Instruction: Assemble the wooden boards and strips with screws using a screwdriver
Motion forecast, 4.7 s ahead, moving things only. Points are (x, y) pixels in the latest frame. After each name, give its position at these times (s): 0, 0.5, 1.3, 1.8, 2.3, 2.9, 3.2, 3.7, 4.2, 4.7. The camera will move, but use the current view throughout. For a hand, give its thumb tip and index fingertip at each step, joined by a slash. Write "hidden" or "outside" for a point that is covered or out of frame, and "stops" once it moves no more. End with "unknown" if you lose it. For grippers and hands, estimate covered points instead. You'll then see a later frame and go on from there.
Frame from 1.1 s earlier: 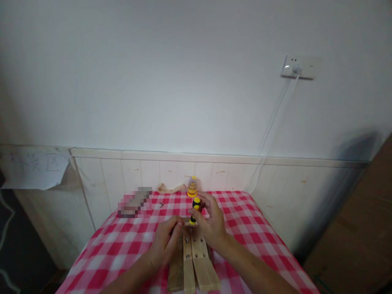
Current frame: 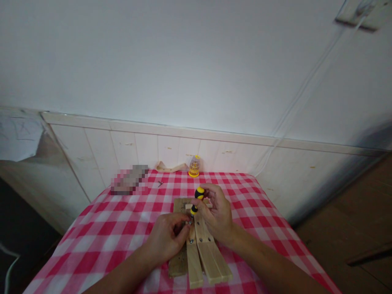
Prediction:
right hand: (195, 199)/(200, 187) (196, 202)/(196, 191) (193, 201)/(196, 189) (197, 202)/(190, 189) (194, 203)/(192, 188) (194, 204)/(193, 192) (195, 203)/(190, 188) (193, 203)/(193, 193) stops

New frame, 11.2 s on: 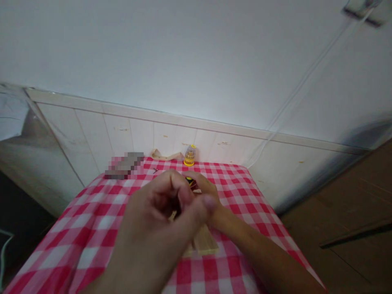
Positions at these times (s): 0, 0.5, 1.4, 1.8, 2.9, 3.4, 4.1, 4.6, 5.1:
yellow and black screwdriver: (189, 180) (187, 186) (186, 187) (188, 187) (185, 188) (185, 189) (187, 188) (184, 187) (188, 185)

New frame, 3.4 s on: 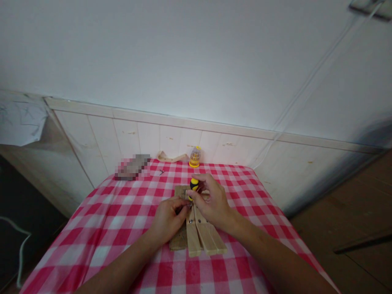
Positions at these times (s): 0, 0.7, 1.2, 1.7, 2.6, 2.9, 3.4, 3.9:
yellow and black screwdriver: (193, 189) (194, 188) (191, 187) (195, 185) (208, 199) (202, 203) (200, 210) (201, 206)
left hand: (188, 205)/(194, 208) (188, 204)/(193, 209) (188, 204)/(193, 209) (188, 204)/(192, 207) (192, 219)/(193, 226) stops
right hand: (191, 189)/(191, 179) (190, 188)/(194, 181) (191, 188)/(189, 175) (191, 187)/(195, 177) (206, 200)/(215, 185) (200, 205)/(205, 188) (200, 218)/(194, 200) (194, 213)/(200, 195)

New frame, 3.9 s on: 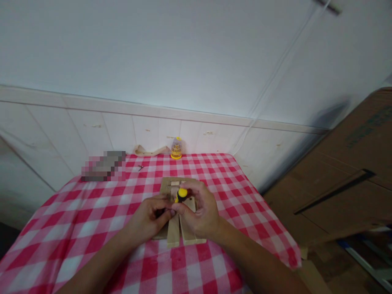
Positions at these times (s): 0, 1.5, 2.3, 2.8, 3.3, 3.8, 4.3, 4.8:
yellow and black screwdriver: (181, 196) (178, 197) (181, 195) (179, 195) (178, 196) (180, 194) (178, 192) (185, 179)
left hand: (176, 208)/(177, 218) (175, 208)/(177, 214) (175, 208)/(176, 213) (166, 221)/(171, 217) (170, 210)/(175, 210) (169, 213)/(175, 209) (169, 209)/(172, 206) (173, 197)/(179, 193)
right hand: (175, 203)/(180, 185) (179, 198)/(177, 184) (182, 198)/(179, 181) (181, 197)/(178, 181) (177, 199)/(176, 184) (182, 197)/(179, 180) (177, 197)/(180, 180) (185, 182)/(190, 166)

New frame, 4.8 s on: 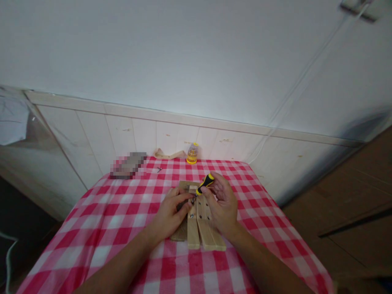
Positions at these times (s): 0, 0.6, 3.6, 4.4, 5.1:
right hand: (204, 188)/(210, 173) (204, 188)/(207, 172) (197, 187)/(199, 175) stops

